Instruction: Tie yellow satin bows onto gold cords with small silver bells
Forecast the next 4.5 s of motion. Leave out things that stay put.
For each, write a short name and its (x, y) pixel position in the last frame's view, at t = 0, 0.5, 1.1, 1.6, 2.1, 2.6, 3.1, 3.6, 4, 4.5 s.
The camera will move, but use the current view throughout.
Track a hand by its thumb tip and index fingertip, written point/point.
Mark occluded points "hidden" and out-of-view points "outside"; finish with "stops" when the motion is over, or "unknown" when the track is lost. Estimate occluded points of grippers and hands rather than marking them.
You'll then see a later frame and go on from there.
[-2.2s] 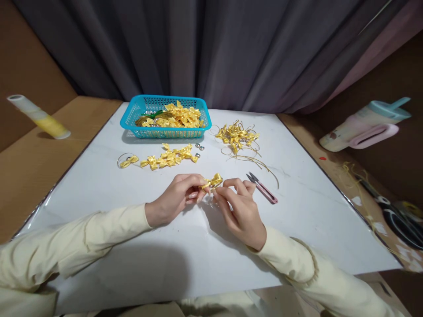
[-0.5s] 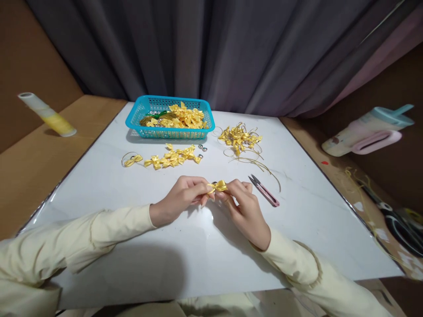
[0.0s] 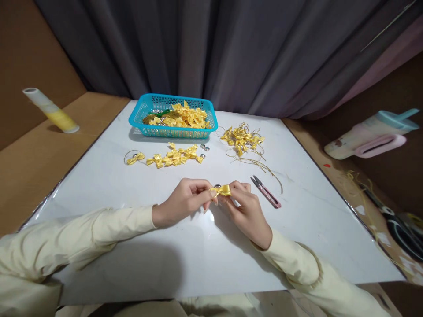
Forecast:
yellow satin bow with gold cord and silver bell: (221, 190) (220, 192) (218, 191) (216, 188) (213, 183) (213, 185) stops
left hand: (216, 192)/(214, 203) (216, 194)/(213, 205) (215, 191)/(213, 203) (213, 188)/(212, 199) (209, 182)/(208, 193) (208, 182)/(205, 194) stops

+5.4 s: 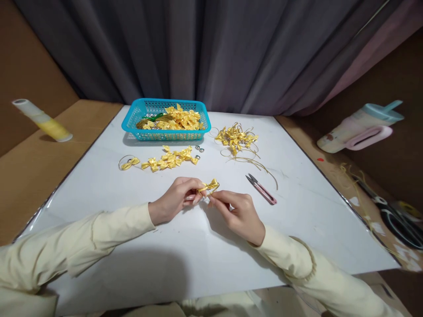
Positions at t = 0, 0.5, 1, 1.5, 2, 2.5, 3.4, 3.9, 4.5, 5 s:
yellow satin bow with gold cord and silver bell: (209, 187) (210, 188) (210, 188) (210, 189) (210, 191) (211, 189) (207, 186) (206, 191) (207, 196) (207, 198)
left hand: (204, 184)/(202, 196) (204, 187)/(203, 199) (204, 187)/(203, 198) (204, 188)/(204, 200) (204, 187)/(205, 200) (207, 189)/(206, 201) (206, 189)/(204, 198) (204, 196)/(204, 202) (204, 199)/(201, 207) (209, 201)/(202, 206)
right hand: (214, 198)/(209, 207) (215, 199)/(212, 209) (213, 199)/(209, 209) (217, 199)/(211, 207) (220, 199)/(211, 204) (213, 197)/(207, 203) (221, 203)/(217, 206) (212, 190)/(205, 166) (218, 182)/(210, 158) (237, 170)/(243, 141)

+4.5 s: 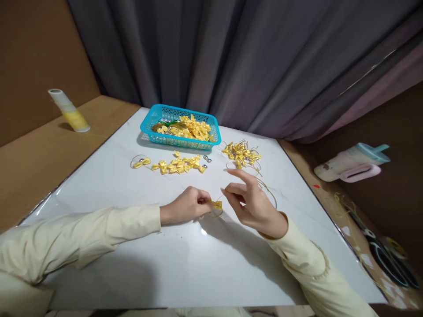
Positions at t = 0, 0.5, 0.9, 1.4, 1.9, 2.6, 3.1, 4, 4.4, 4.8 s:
yellow satin bow with gold cord and silver bell: (214, 205) (216, 207) (216, 207) (215, 209) (216, 214) (217, 214) (216, 211) (219, 208) (219, 205) (219, 201)
left hand: (209, 208)/(205, 215) (214, 210)/(206, 215) (210, 211)/(207, 215) (209, 212)/(206, 217) (212, 215)/(207, 221) (214, 214)/(210, 222) (215, 215)/(208, 220) (216, 210)/(212, 218) (217, 207)/(212, 216) (219, 204)/(209, 217)
right hand: (227, 193)/(225, 170) (249, 185)/(263, 161) (258, 178)/(280, 155) (260, 168)/(276, 154) (230, 170)/(232, 164) (228, 175)/(222, 176) (219, 218)/(217, 213) (236, 192)/(230, 191) (263, 183)/(262, 165) (230, 207)/(229, 214)

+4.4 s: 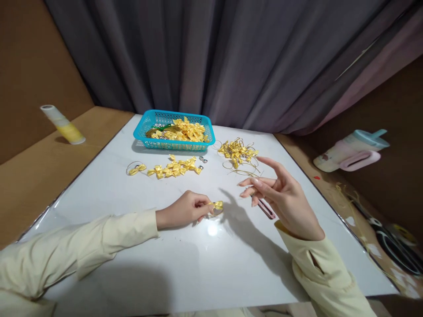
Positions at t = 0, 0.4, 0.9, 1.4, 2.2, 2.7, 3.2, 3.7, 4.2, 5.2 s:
yellow satin bow with gold cord and silver bell: (215, 205) (215, 201) (215, 199) (216, 199) (217, 196) (215, 195) (218, 202) (219, 205) (216, 194) (218, 201)
left hand: (214, 207)/(210, 217) (216, 204)/(207, 218) (215, 202)/(208, 219) (215, 202)/(205, 219) (218, 201)/(212, 214) (215, 200)/(211, 210) (219, 206)/(216, 214) (219, 209)/(217, 217) (215, 199)/(215, 207) (217, 197)/(205, 213)
right hand: (255, 180)/(255, 162) (225, 207)/(226, 214) (217, 208)/(214, 219) (218, 207)/(214, 220) (215, 207)/(212, 218) (215, 206)/(212, 213) (230, 201)/(227, 198) (227, 197)/(228, 197) (216, 207)/(222, 211) (231, 197)/(226, 206)

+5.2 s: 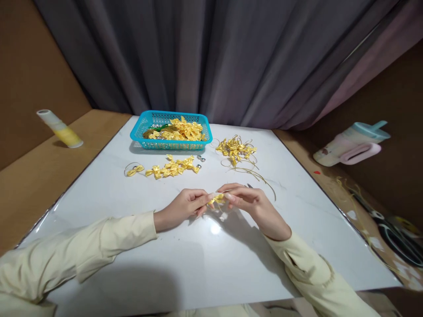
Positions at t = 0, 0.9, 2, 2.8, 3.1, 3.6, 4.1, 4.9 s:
left hand: (214, 195)/(203, 211) (216, 209)/(211, 214) (216, 206)/(215, 215) (211, 200)/(209, 208) (212, 201)/(212, 208) (214, 198)/(214, 204) (215, 196)/(212, 204) (217, 206)/(213, 213)
right hand: (228, 195)/(224, 203) (221, 202)/(217, 208) (220, 202)/(217, 209) (215, 206)/(212, 220) (215, 205)/(214, 220) (217, 204)/(221, 221) (218, 202)/(221, 219) (220, 202)/(218, 212)

